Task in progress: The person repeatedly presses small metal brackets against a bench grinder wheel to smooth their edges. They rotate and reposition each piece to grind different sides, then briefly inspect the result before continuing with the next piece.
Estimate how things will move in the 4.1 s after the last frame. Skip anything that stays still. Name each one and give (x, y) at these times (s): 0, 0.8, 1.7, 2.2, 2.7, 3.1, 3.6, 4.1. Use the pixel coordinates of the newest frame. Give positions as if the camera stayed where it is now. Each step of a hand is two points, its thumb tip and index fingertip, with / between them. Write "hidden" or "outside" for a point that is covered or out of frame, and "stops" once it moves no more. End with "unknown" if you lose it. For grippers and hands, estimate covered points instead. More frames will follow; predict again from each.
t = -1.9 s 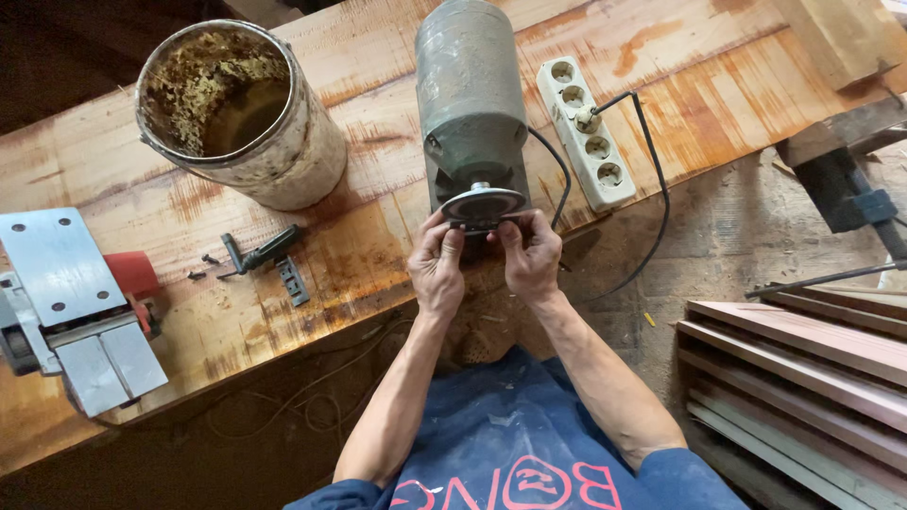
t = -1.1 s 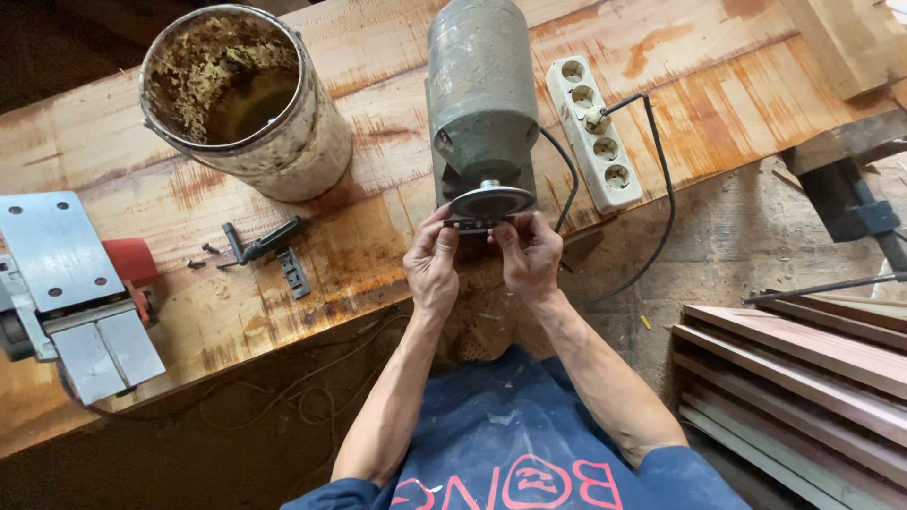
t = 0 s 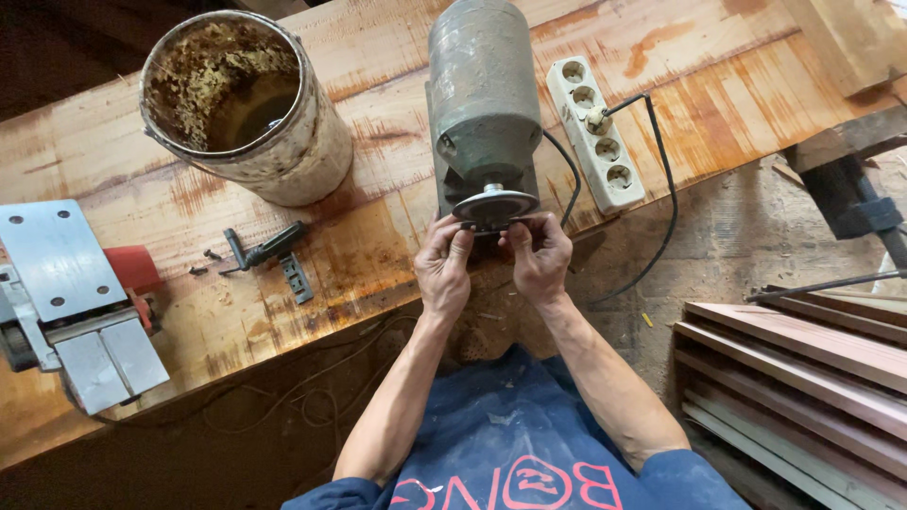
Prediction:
slotted metal bracket: (490, 225) (475, 273) (488, 291) (494, 292) (486, 223) (501, 222) (498, 221) (486, 225)
left hand: (472, 228)/(474, 221) (458, 273)/(476, 270) (464, 293)/(462, 268) (470, 292)/(471, 272) (471, 225)/(474, 215) (481, 225)/(480, 212) (480, 225)/(479, 216) (463, 228)/(469, 215)
right hand: (512, 218)/(515, 220) (482, 298)/(490, 281) (528, 295)/(522, 288) (521, 292)/(524, 285) (517, 216)/(517, 208) (522, 214)/(522, 211) (522, 215)/(522, 211) (507, 219)/(510, 219)

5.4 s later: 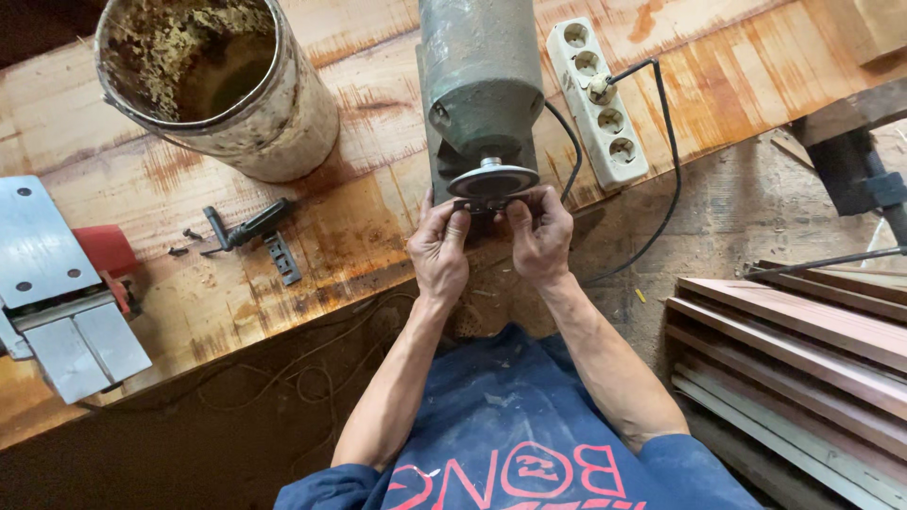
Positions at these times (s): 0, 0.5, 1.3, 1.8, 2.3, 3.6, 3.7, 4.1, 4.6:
slotted metal bracket: (486, 204) (474, 207) (496, 203) (496, 205) (473, 209) (487, 258) (493, 263) (498, 266) (494, 202)
left hand: (467, 209)/(469, 202) (453, 212)/(462, 203) (475, 211)/(475, 206) (475, 212)/(476, 207) (453, 218)/(459, 207) (462, 256)/(459, 237) (466, 264)/(463, 243) (471, 265)/(467, 246) (474, 207)/(473, 197)
right hand: (512, 198)/(513, 199) (498, 200)/(502, 203) (519, 194)/(517, 193) (519, 199)/(519, 197) (499, 209)/(502, 204) (511, 270)/(517, 255) (527, 264)/(526, 257) (527, 264)/(530, 255) (520, 200)/(519, 188)

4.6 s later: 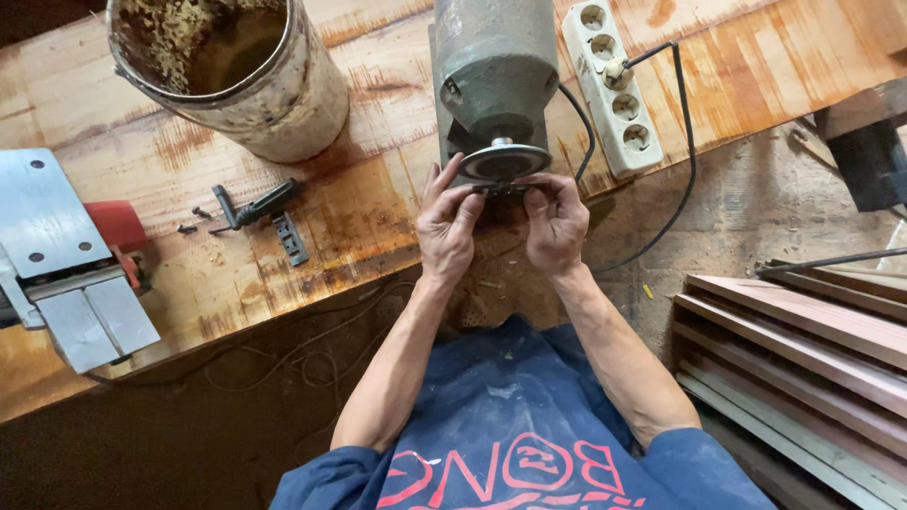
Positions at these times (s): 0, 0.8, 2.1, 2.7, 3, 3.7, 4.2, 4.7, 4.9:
slotted metal bracket: (503, 188) (516, 190) (510, 192) (502, 192) (497, 193) (494, 192) (482, 193) (436, 230) (454, 231)
left hand: (482, 193)/(482, 183) (495, 195)/(490, 190) (490, 195)/(488, 191) (484, 194)/(482, 195) (480, 195)/(481, 192) (475, 195)/(480, 190) (454, 203)/(462, 191) (418, 224)/(428, 216) (437, 229)/(446, 218)
right hand: (530, 187)/(529, 174) (540, 183)/(539, 178) (535, 187)/(531, 183) (532, 188)/(531, 190) (525, 188)/(527, 190) (522, 188)/(523, 187) (504, 192)/(510, 190) (451, 253)/(459, 234) (466, 261)/(472, 239)

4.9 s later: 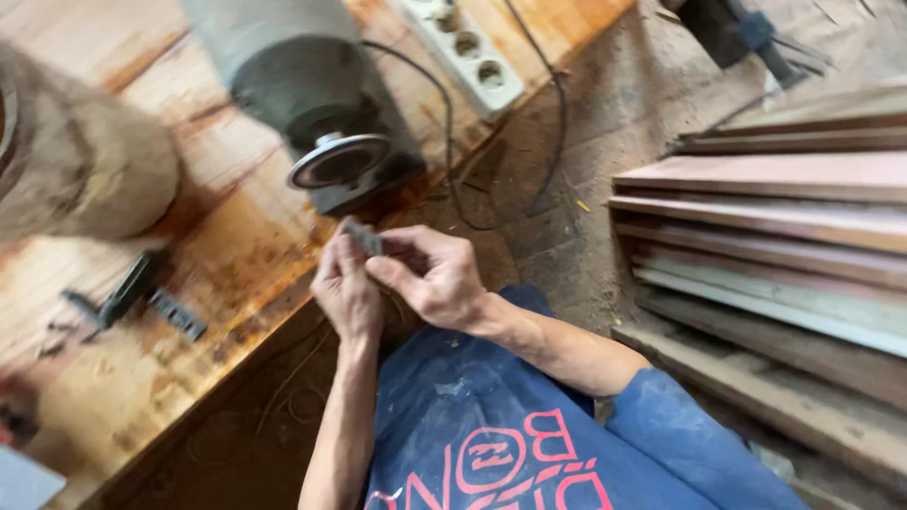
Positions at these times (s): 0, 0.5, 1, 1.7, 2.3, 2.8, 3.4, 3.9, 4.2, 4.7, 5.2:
slotted metal bracket: (361, 237) (402, 224) (407, 223) (394, 234) (362, 190) (367, 183) (373, 181) (365, 189) (368, 186) (373, 185) (387, 194)
left hand: (345, 240)/(353, 224) (385, 226)/(386, 207) (393, 227)/(393, 208) (372, 246)/(358, 220) (337, 207)/(333, 182) (344, 198)/(343, 177) (352, 199)/(354, 180) (344, 204)/(348, 189) (351, 204)/(355, 192) (355, 200)/(361, 189) (369, 209)/(362, 195)
right hand: (380, 265)/(379, 240) (412, 252)/(413, 225) (419, 254)/(419, 227) (417, 227)/(419, 216) (387, 184)/(385, 176) (389, 174)/(392, 175) (394, 176)/(398, 178) (388, 180)/(396, 186) (392, 178)/(394, 181) (397, 176)/(397, 179) (417, 190)/(410, 185)

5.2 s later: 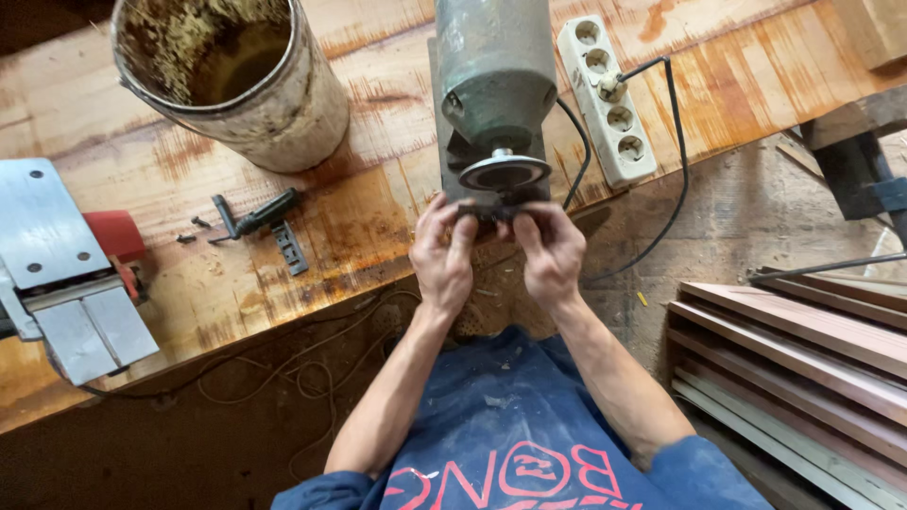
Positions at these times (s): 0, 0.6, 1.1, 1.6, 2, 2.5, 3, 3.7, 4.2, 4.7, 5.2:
slotted metal bracket: (492, 211) (506, 245) (508, 247) (519, 242) (520, 242) (513, 231) (515, 199) (516, 197) (513, 199) (514, 200) (505, 199)
left hand: (471, 218)/(467, 204) (494, 243)/(494, 221) (496, 246)/(498, 224) (494, 251)/(489, 232) (497, 249)/(492, 231) (492, 239)/(487, 229) (492, 201)/(490, 189) (493, 202)/(491, 194) (490, 203)/(489, 197) stops
right hand: (521, 217)/(515, 211) (515, 274)/(520, 255) (516, 277)/(521, 258) (552, 250)/(544, 241) (554, 251)/(546, 241) (542, 236)/(538, 229) (537, 195)/(531, 184) (538, 194)/(534, 187) (537, 196)/(531, 190) (538, 197)/(531, 191) (531, 196)/(527, 192)

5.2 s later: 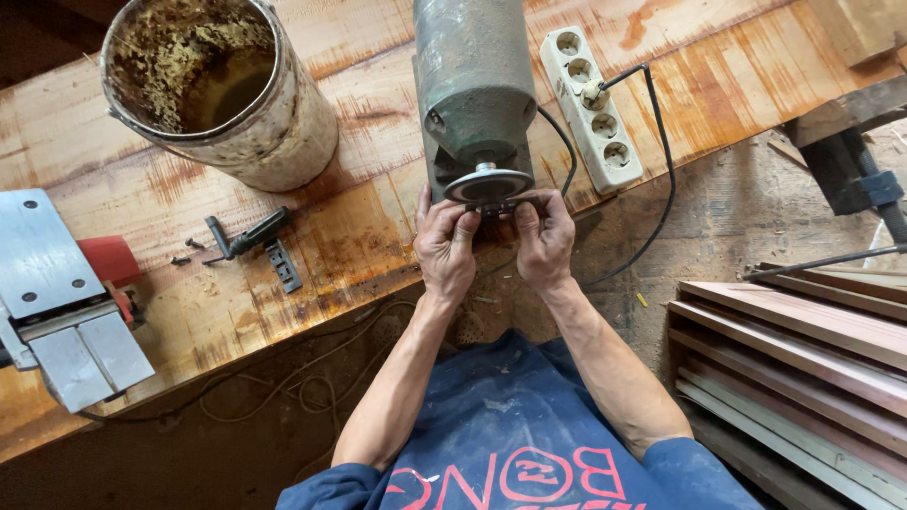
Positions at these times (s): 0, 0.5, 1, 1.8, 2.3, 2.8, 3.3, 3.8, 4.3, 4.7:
slotted metal bracket: (496, 208) (489, 209) (485, 209) (480, 210) (455, 251) (470, 259) (474, 258) (481, 269) (476, 260) (462, 208)
left hand: (478, 212)/(477, 210) (471, 214)/(473, 210) (467, 214)/(470, 207) (460, 215)/(466, 204) (434, 247)/(435, 231) (456, 260)/(458, 240) (460, 257)/(464, 239) (459, 269)/(450, 241) (454, 264)/(453, 241) (434, 213)/(439, 198)
right hand: (521, 205)/(517, 200) (514, 205)/(512, 205) (509, 207)/(509, 208) (502, 207)/(504, 207) (475, 265)/(476, 253) (478, 288)/(482, 265) (483, 286)/(486, 263) (519, 271)/(516, 263) (503, 265)/(507, 255) (483, 210)/(484, 203)

